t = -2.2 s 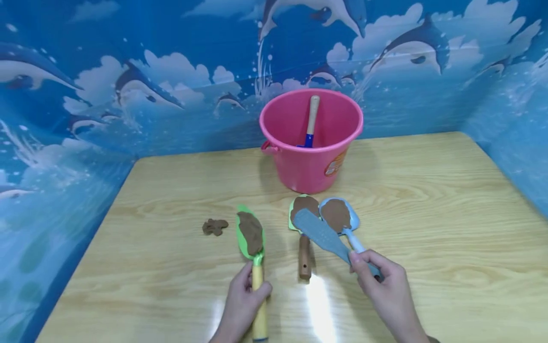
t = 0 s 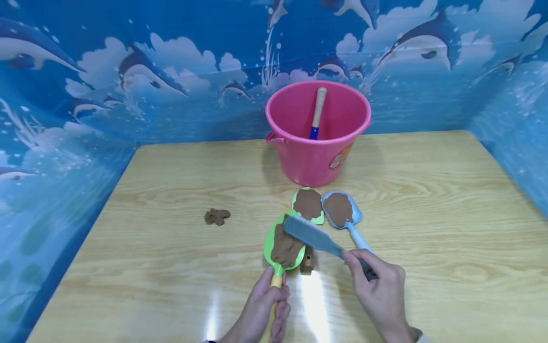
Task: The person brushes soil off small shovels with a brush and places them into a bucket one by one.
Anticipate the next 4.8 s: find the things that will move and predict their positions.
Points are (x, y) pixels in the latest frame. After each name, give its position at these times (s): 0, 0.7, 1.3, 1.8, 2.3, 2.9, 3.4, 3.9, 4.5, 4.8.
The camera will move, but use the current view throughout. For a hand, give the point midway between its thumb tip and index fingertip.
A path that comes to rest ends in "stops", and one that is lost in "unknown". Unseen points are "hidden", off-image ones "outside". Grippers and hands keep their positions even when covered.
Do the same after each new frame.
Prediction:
grey-blue scrubbing brush: (327, 244) (348, 227) (347, 228) (326, 241) (326, 242) (319, 246) (349, 227) (323, 241) stops
lump of brown clay soil: (287, 246) (288, 241) (284, 241) (288, 247) (292, 251) (288, 250) (285, 240) (283, 241) (296, 252) (294, 250)
right hand: (344, 257) (351, 254) (353, 252) (344, 254) (342, 257) (340, 259) (366, 248) (339, 260) (349, 256) (347, 257)

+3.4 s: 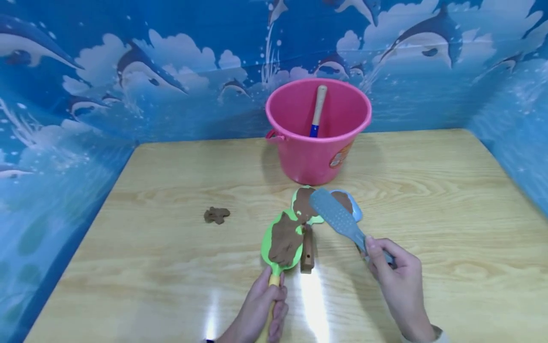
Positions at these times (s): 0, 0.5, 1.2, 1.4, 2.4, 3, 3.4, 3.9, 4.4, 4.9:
grey-blue scrubbing brush: (349, 226) (323, 240) (331, 241) (328, 241) (329, 243) (320, 247) (322, 247) (310, 266) (319, 251) (313, 259)
lump of brown clay soil: (285, 239) (284, 240) (296, 251) (294, 249) (294, 249) (289, 251) (290, 251) (292, 234) (291, 253) (295, 232)
right hand: (367, 247) (339, 259) (349, 255) (348, 256) (335, 250) (327, 253) (324, 257) (316, 270) (320, 263) (317, 269)

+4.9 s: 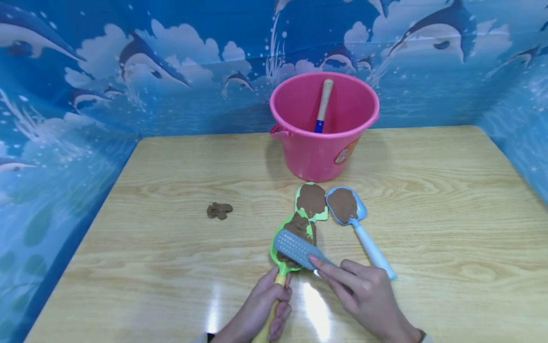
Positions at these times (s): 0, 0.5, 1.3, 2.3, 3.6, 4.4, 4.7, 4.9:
grey-blue scrubbing brush: (316, 258) (308, 268) (320, 252) (310, 263) (318, 253) (317, 254) (333, 240) (312, 264)
lump of brown clay soil: (298, 230) (292, 231) (289, 241) (295, 230) (300, 230) (299, 223) (292, 232) (290, 227)
right hand: (319, 268) (312, 277) (322, 269) (316, 273) (323, 265) (322, 267) (333, 260) (318, 274)

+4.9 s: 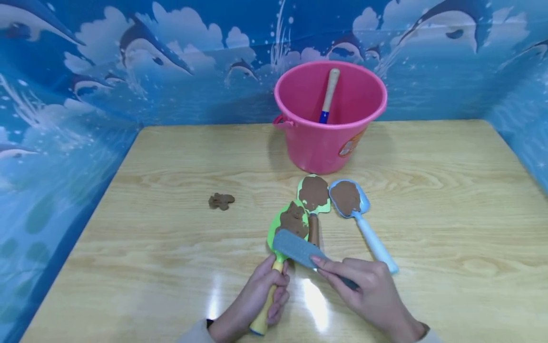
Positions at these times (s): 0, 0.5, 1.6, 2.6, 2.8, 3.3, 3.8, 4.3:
grey-blue scrubbing brush: (314, 257) (333, 235) (333, 235) (319, 251) (315, 256) (320, 247) (327, 238) (313, 255)
green shovel with yellow handle: (278, 263) (286, 271) (284, 268) (278, 262) (278, 262) (280, 262) (278, 260) (274, 257)
lump of brown clay soil: (293, 220) (301, 229) (295, 222) (285, 225) (291, 227) (292, 220) (289, 223) (285, 217)
left hand: (288, 279) (296, 286) (294, 283) (288, 274) (288, 274) (290, 276) (288, 272) (285, 268)
right hand: (321, 268) (334, 256) (336, 254) (322, 265) (319, 270) (324, 265) (330, 254) (318, 269)

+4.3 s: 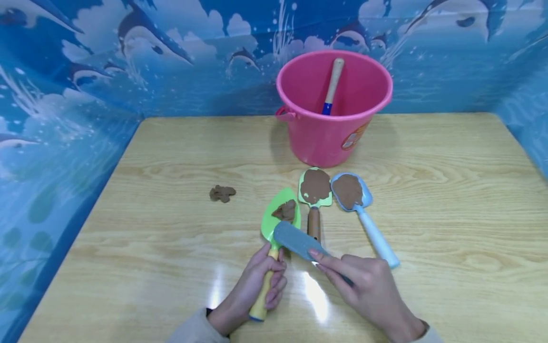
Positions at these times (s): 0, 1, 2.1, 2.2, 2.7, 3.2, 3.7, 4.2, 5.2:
grey-blue scrubbing brush: (313, 250) (324, 233) (324, 232) (325, 232) (315, 241) (308, 253) (342, 227) (329, 235) (349, 239)
green shovel with yellow handle: (274, 251) (279, 258) (276, 255) (271, 251) (276, 255) (275, 253) (278, 258) (274, 251) (279, 130)
lump of brown clay soil: (285, 211) (286, 201) hidden hidden hidden hidden hidden hidden (288, 229)
left hand: (284, 262) (288, 274) (286, 271) (282, 266) (285, 272) (283, 271) (287, 275) (284, 268) (283, 143)
right hand: (318, 264) (326, 250) (328, 248) (328, 248) (321, 256) (316, 263) (347, 244) (333, 251) (355, 257)

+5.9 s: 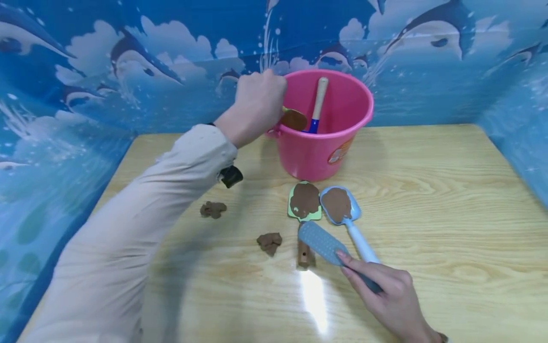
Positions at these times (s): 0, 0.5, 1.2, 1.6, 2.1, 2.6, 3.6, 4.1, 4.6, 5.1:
grey-blue scrubbing brush: (337, 252) (337, 253) (342, 251) (361, 238) (358, 239) (356, 240) (346, 246) (328, 260) (336, 250) (339, 252)
green shovel with yellow handle: (292, 119) (308, 123) (332, 129) stops
light green shovel with brown wooden handle: (304, 224) (304, 224) (304, 224) (304, 224) (304, 226) (300, 240) (305, 237) (302, 264) (302, 267) (303, 269)
left hand: (278, 102) (289, 108) (294, 103) (291, 206) (307, 237) (300, 252) (308, 244) (310, 265) (312, 272) (311, 277)
right hand: (343, 271) (342, 271) (349, 267) (365, 253) (364, 253) (360, 255) (352, 263) (336, 274) (341, 269) (344, 270)

